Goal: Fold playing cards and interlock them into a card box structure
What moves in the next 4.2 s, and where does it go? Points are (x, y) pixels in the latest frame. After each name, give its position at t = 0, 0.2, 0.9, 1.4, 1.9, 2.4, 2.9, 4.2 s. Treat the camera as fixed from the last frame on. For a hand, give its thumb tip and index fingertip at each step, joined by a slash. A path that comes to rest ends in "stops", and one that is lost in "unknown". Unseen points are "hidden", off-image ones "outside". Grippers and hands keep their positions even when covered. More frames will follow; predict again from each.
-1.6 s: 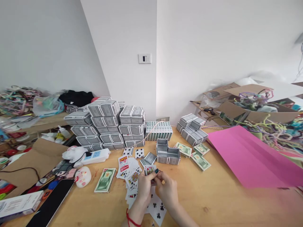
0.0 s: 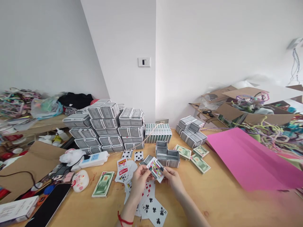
folded playing card pair with jack face: (156, 170) (157, 173) (160, 178) (158, 180) (158, 182) (158, 179) (155, 174) (157, 183)
left hand: (152, 169)/(150, 170) (152, 171)/(152, 171) (155, 171)/(157, 169) (154, 173)/(156, 173) (152, 175)/(152, 178) (157, 173)/(156, 174) (158, 173)/(156, 174) (154, 177)/(152, 183)
right hand: (163, 169)/(159, 173) (163, 170)/(159, 170) (164, 169)/(162, 170) (163, 171)/(162, 171) (162, 170)/(161, 173) (161, 170)/(161, 175) (162, 170)/(159, 172) (158, 176)/(157, 178)

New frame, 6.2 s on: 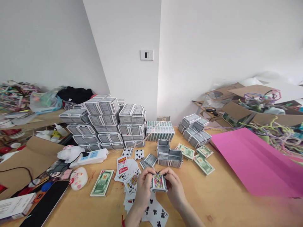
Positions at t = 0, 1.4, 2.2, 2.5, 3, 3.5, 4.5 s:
folded playing card pair with jack face: (159, 182) (154, 177) (159, 178) (163, 177) (165, 171) (163, 176) (160, 173)
left hand: (152, 176)/(154, 177) (151, 169)/(153, 170) (154, 173)/(158, 171) (155, 174)/(158, 172) (155, 176)/(157, 180) (159, 183)/(163, 178) (155, 179)/(157, 165)
right hand: (165, 174)/(163, 176) (156, 178)/(157, 175) (165, 173)/(159, 176) (166, 169)/(157, 178) (169, 164)/(163, 171) (166, 169)/(161, 173) (163, 170)/(164, 164)

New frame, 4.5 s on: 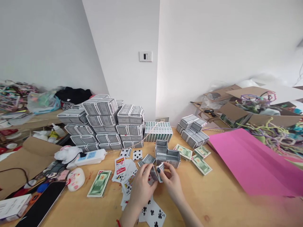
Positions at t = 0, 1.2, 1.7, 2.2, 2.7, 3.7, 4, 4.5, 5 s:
folded playing card pair with jack face: (157, 173) (157, 175) (157, 175) (157, 176) (160, 175) (162, 175) (162, 175) (163, 174) (159, 177)
left hand: (152, 179)/(154, 165) (153, 181)/(157, 166) (153, 183)/(157, 166) (153, 183)/(157, 166) (153, 185)/(158, 167) (156, 185)/(162, 170) (156, 185)/(160, 169) (154, 178)/(156, 167) (155, 178)/(157, 176)
right hand: (160, 170)/(162, 165) (159, 172)/(159, 167) (160, 170)/(159, 169) (160, 172)/(160, 170) (160, 172)/(156, 169) (159, 175)/(158, 169) (159, 176)/(158, 170) (161, 176)/(160, 165) (155, 186)/(157, 167)

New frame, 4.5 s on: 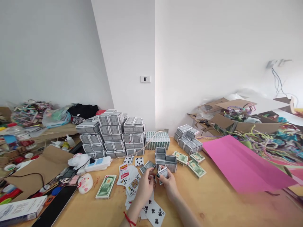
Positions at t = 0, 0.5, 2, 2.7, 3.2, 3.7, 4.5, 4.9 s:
folded playing card pair with jack face: (162, 174) (158, 175) (158, 173) (157, 174) (156, 175) (156, 173) (151, 177) (153, 172)
left hand: (154, 178)/(155, 169) (154, 176)/(156, 176) (155, 183)/(157, 167) (154, 183)/(158, 167) (154, 183)/(157, 167) (154, 182)/(156, 166) (148, 169)/(148, 175) (148, 169)/(150, 174)
right hand: (159, 175)/(160, 167) (155, 183)/(157, 168) (161, 171)/(159, 166) (160, 172)/(157, 169) (159, 173)/(155, 171) (161, 171)/(160, 182) (152, 181)/(153, 184) (156, 174)/(155, 178)

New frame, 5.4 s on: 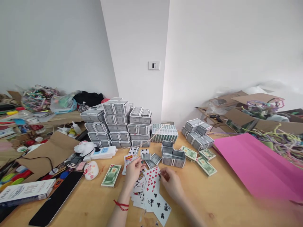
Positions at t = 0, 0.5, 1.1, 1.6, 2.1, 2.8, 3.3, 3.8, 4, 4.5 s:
ten of diamonds card: (152, 176) (153, 175) (161, 166) (170, 158) (155, 165) (162, 165) stops
nine of diamonds card: (151, 183) (151, 183) (156, 177) (155, 164) (159, 167) (161, 167) stops
left hand: (141, 162)/(142, 158) (151, 181)/(150, 173) (155, 172)/(155, 164) (152, 165)/(150, 166) (155, 167)/(150, 163) (157, 168)/(159, 169) (157, 169)/(161, 166) (158, 169)/(160, 168) (157, 169)/(160, 168) (155, 166)/(157, 164)
right hand: (162, 176)/(161, 175) (158, 183)/(154, 173) (166, 168)/(168, 171) (174, 165)/(172, 164) (164, 168)/(161, 172) (166, 167)/(167, 173) (166, 167)/(165, 171) (166, 167)/(165, 171) (166, 167)/(165, 172) (166, 167)/(167, 173)

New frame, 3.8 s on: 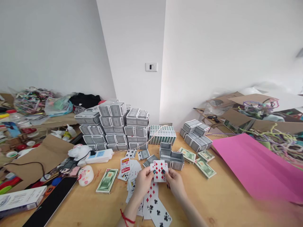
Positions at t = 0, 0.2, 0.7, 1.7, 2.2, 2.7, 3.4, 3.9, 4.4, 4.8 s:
ten of diamonds card: (159, 169) (159, 169) (158, 170) (162, 170) (160, 174) (159, 174) (161, 170) (159, 174) (162, 177) (162, 179)
nine of diamonds card: (159, 172) (160, 172) (160, 172) (160, 173) (157, 176) (157, 176) (161, 172) (160, 176) (163, 179) (163, 181)
left hand: (155, 173)/(158, 171) (155, 173)/(158, 172) (152, 170)/(154, 168) (157, 170)/(158, 168) (152, 171)/(151, 178) (152, 170)/(152, 177) (157, 175)/(159, 178) (154, 171)/(155, 175) (158, 173)/(158, 179) (159, 175)/(160, 179)
right hand: (164, 170)/(163, 175) (164, 171)/(163, 176) (164, 171)/(166, 177) (163, 172)/(164, 177) (159, 176)/(160, 178) (158, 177)/(158, 178) (162, 175)/(161, 182) (165, 175)/(162, 174) (164, 174)/(170, 179) (167, 171)/(166, 178)

